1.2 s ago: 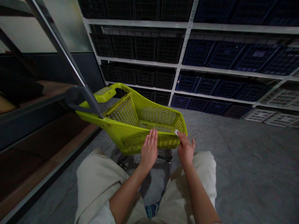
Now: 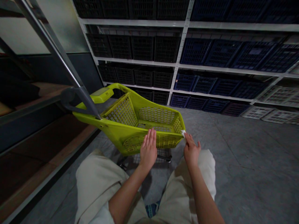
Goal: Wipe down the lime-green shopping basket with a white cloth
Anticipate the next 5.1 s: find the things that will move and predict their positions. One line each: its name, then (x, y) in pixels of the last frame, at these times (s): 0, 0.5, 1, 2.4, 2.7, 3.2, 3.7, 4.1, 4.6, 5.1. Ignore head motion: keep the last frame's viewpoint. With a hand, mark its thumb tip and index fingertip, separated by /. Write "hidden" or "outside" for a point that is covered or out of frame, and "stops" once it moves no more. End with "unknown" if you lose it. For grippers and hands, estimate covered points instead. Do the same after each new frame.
white cloth: (184, 133) (155, 128) (183, 132) (155, 128) (170, 131) (164, 129) (176, 131) (164, 129) (170, 131) (179, 134)
right hand: (188, 145)/(184, 134) (160, 139)/(153, 130) (188, 144)/(184, 133) (160, 139)/(154, 130) (177, 142)/(171, 132) (167, 141)/(163, 129) (182, 142)/(177, 132) (168, 141)/(163, 130) (178, 143)/(172, 132) (186, 143)/(179, 134)

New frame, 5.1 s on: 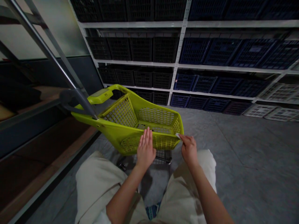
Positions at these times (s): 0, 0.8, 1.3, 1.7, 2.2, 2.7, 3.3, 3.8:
white cloth: (178, 135) (128, 158) (143, 155) (149, 148) (137, 154) (146, 151) (164, 138) (158, 140)
left hand: (151, 148)/(151, 131) (115, 141)/(118, 125) (126, 163)/(137, 146) (129, 173)/(137, 154) (130, 174)/(136, 154) (130, 177)/(135, 157) (137, 173)/(139, 152) (139, 169)/(140, 151)
right hand: (185, 144)/(178, 135) (137, 172)/(128, 157) (148, 165)/(143, 154) (153, 153)/(151, 149) (149, 164)/(136, 154) (157, 162)/(147, 150) (172, 148)/(165, 138) (168, 148)/(160, 139)

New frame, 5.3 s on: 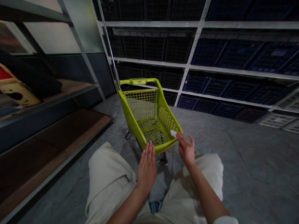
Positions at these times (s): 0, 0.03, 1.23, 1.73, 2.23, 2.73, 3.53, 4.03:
white cloth: (174, 134) (171, 135) (177, 132) (165, 138) (155, 142) (175, 133) (160, 139) (177, 131)
right hand: (180, 144)/(174, 135) (179, 145)/(172, 135) (186, 142)/(180, 133) (175, 149)/(167, 139) (164, 155)/(156, 143) (181, 143)/(176, 133) (168, 152)/(160, 140) (184, 142)/(178, 133)

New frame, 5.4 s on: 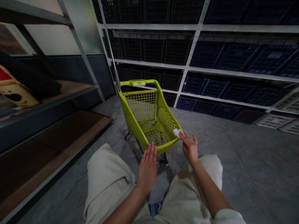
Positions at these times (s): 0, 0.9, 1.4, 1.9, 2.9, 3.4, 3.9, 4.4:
white cloth: (177, 133) (170, 136) (177, 133) (161, 140) (178, 131) (174, 134) (158, 141) (158, 141)
right hand: (185, 143)/(178, 134) (176, 148)/(170, 138) (185, 144)/(178, 134) (169, 153)/(161, 143) (184, 142)/(178, 133) (182, 146)/(174, 137) (167, 154)/(158, 144) (166, 154)/(158, 143)

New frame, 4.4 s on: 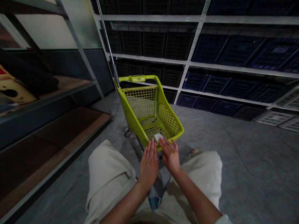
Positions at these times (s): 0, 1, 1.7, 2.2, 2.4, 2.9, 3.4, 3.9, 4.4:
white cloth: (158, 138) (172, 132) (175, 130) (157, 139) (176, 130) (162, 137) (155, 139) (178, 128) (158, 138)
right hand: (166, 151)/(158, 140) (180, 142)/(172, 133) (183, 142)/(175, 132) (167, 152)/(158, 142) (184, 141)/(177, 131) (170, 149)/(162, 140) (161, 153)/(154, 142) (185, 140)/(178, 130) (169, 149)/(159, 141)

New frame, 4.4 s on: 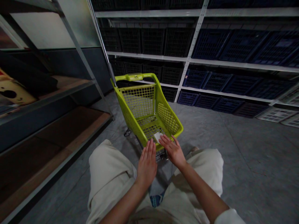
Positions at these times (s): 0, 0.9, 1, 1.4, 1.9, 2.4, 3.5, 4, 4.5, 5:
white cloth: (158, 137) (178, 127) (177, 127) (163, 135) (156, 137) (172, 130) (170, 131) (156, 137) (162, 135) (177, 128)
right hand: (170, 148)/(159, 140) (185, 137)/(178, 129) (183, 138)/(177, 130) (173, 145)/(164, 137) (162, 152)/(155, 141) (178, 142)/(172, 132) (179, 140)/(171, 133) (165, 150)/(155, 141) (170, 148)/(161, 137) (184, 139)/(177, 129)

